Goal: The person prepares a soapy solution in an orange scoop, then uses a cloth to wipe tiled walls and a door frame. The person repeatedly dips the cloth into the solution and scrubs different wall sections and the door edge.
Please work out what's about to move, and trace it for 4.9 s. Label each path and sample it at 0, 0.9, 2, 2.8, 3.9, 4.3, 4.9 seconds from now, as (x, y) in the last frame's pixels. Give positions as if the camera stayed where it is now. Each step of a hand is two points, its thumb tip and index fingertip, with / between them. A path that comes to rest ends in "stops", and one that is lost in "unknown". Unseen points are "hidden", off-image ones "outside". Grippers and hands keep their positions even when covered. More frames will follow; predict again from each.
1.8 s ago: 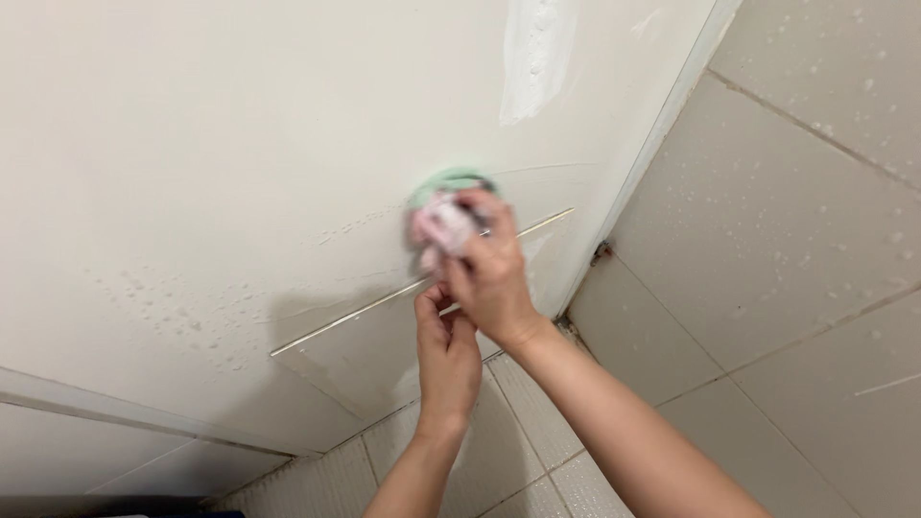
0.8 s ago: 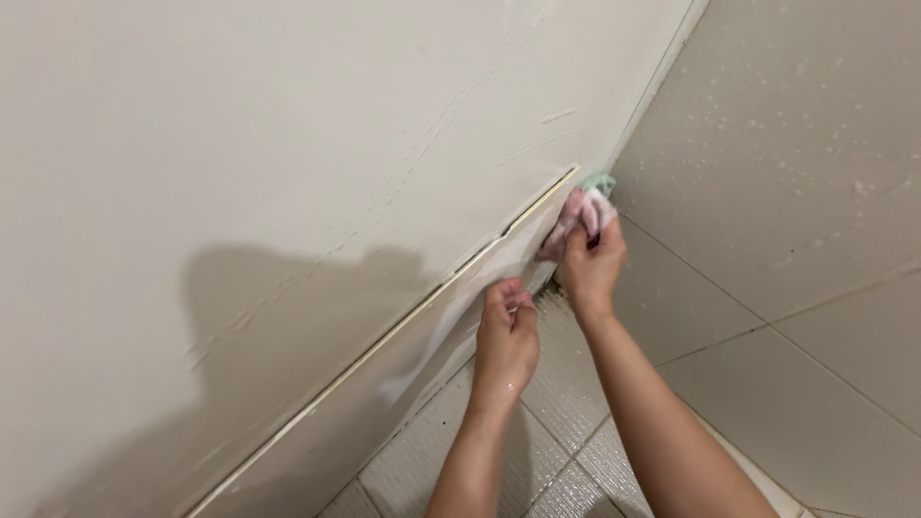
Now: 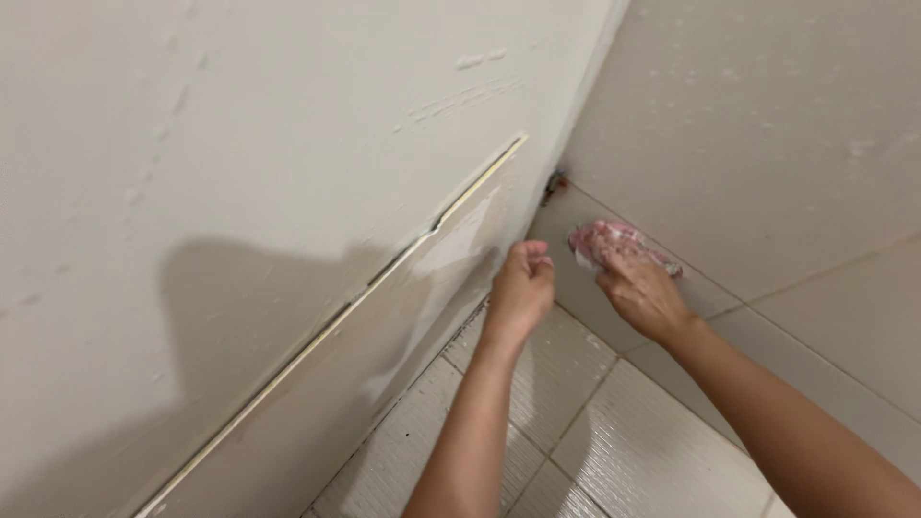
pink and green soapy cloth: (612, 245) (569, 223) (628, 327) (655, 351) (694, 365) (599, 285) (785, 422)
left hand: (544, 261)/(541, 247) (562, 298)/(548, 277) (546, 312)/(531, 282) (578, 308)/(562, 276) (619, 319)/(593, 281) (639, 322)/(615, 284) (703, 318)/(673, 272)
right hand: (606, 266)/(585, 234) (556, 262)/(559, 239) (624, 352)/(609, 323) (667, 386)/(664, 359) (725, 372)/(717, 370) (624, 290)/(615, 282) (813, 432)/(802, 419)

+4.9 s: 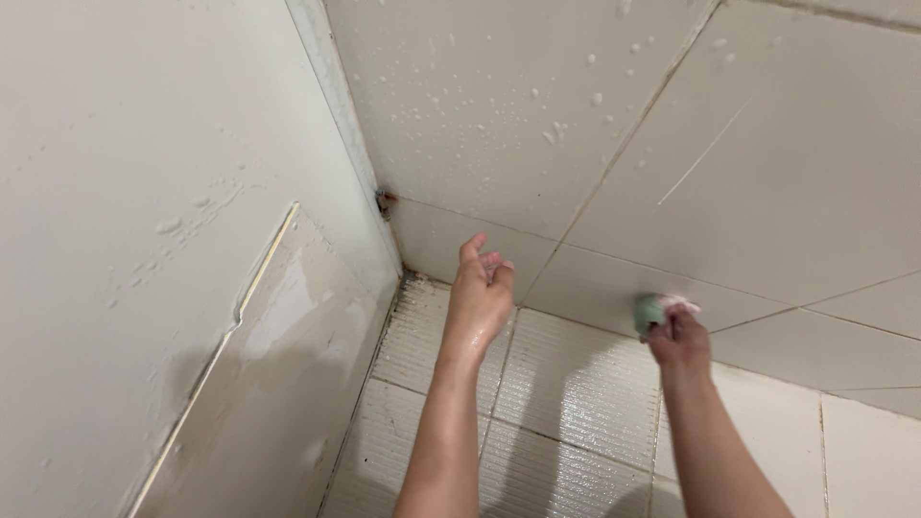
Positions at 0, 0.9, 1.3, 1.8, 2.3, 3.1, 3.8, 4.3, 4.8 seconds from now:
pink and green soapy cloth: (662, 312) (651, 255) (663, 234) (574, 213) (772, 284) (615, 265) (588, 198) (618, 133) (656, 174)
left hand: (505, 264)/(478, 235) (505, 243)/(476, 215) (524, 238)/(495, 206) (536, 244)/(506, 208) (582, 266)/(567, 234) (617, 291)/(610, 270) (516, 238)/(515, 219) (498, 247)/(489, 227) (526, 252)/(515, 230)
right hand: (683, 311)/(673, 303) (687, 241)/(669, 248) (702, 231)/(711, 228) (585, 202)/(603, 194) (774, 273)/(774, 271) (624, 274)/(613, 254) (585, 239)/(576, 200) (590, 156)/(594, 139) (633, 201)/(638, 178)

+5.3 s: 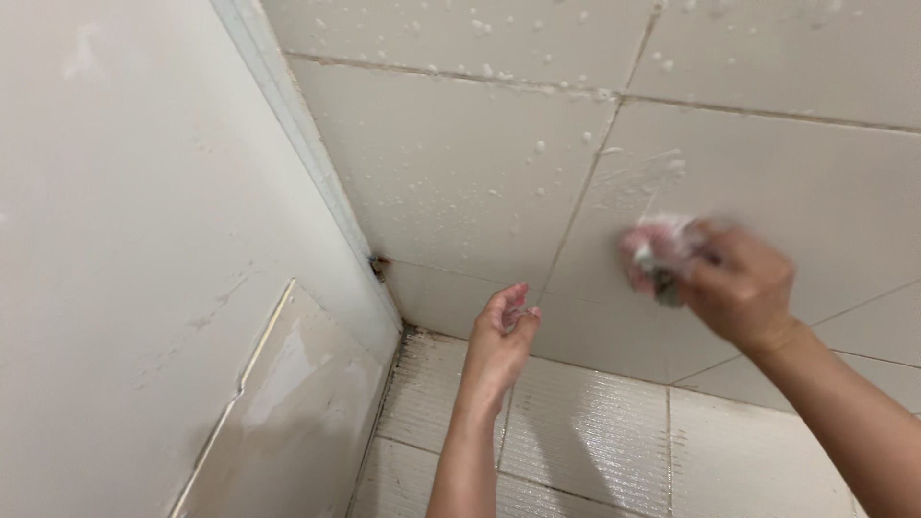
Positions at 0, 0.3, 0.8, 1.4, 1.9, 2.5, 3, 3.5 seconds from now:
pink and green soapy cloth: (662, 253) (612, 317) (628, 351) (622, 270) (575, 275) (556, 305) (492, 236) (700, 152)
left hand: (535, 311)/(524, 289) (559, 310)/(545, 285) (603, 326)/(605, 322) (595, 320)/(588, 297) (511, 287)/(499, 265) (467, 282)/(445, 260) (464, 287)/(441, 268) (491, 289)/(474, 264)
right hand: (657, 266)/(653, 257) (614, 335)/(610, 324) (660, 322)/(643, 317) (620, 263)/(646, 235) (599, 312)/(572, 295) (569, 325)/(533, 314) (517, 260)/(475, 242) (697, 200)/(670, 180)

